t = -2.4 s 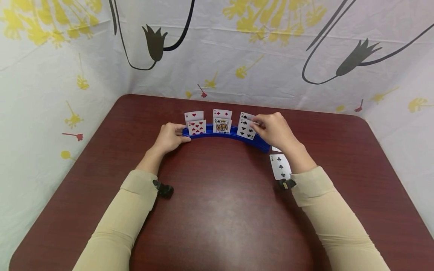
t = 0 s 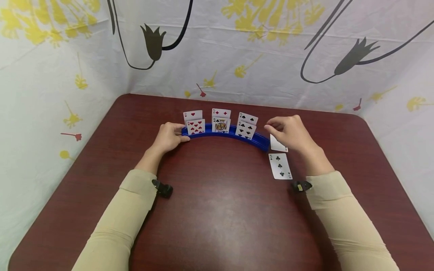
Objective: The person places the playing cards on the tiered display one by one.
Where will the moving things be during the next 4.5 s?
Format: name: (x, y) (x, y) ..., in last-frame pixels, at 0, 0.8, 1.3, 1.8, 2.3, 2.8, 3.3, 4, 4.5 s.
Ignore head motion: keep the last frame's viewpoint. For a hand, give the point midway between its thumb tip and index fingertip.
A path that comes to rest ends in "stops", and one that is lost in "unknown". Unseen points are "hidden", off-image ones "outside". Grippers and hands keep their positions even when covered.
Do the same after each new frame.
right hand: (269, 127) (279, 130) (282, 132) (283, 134) (284, 135) (285, 136) (287, 139) (287, 138) (288, 134)

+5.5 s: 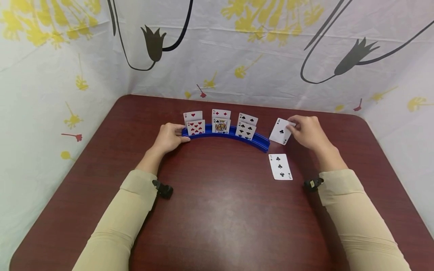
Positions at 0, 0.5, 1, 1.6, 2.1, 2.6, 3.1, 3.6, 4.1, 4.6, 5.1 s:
ace of clubs playing card: (281, 132) (281, 129) (281, 127) (278, 125) (275, 126) (273, 125) (270, 126) (269, 129) stops
right hand: (291, 124) (291, 122) (291, 120) (289, 119) (286, 120) (284, 119) (281, 120) (278, 122) (275, 126) (274, 130) (275, 134)

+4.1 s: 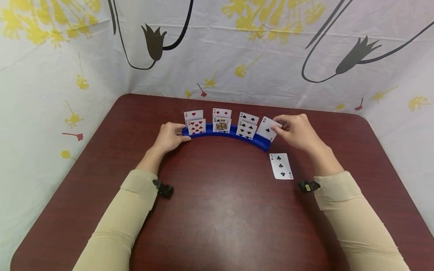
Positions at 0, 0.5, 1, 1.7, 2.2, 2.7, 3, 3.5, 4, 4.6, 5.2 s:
three of clubs playing card: (281, 166) (281, 166) (281, 166) (281, 166) (281, 166) (281, 165) (281, 165) (282, 164) (280, 157) (276, 150) (275, 146)
right hand: (276, 125) (275, 129) (276, 133) (278, 147) (283, 152) (286, 157) (286, 157) (289, 158) (287, 151) (287, 146) (286, 144)

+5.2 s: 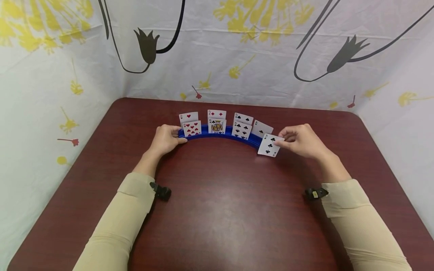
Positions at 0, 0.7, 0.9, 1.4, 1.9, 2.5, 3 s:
three of clubs playing card: (270, 145) (268, 141) (267, 140) (265, 138) (263, 138) (261, 138) (260, 139)
right hand: (281, 143) (281, 141) (280, 140) (277, 139) (275, 139) (273, 139) (272, 141)

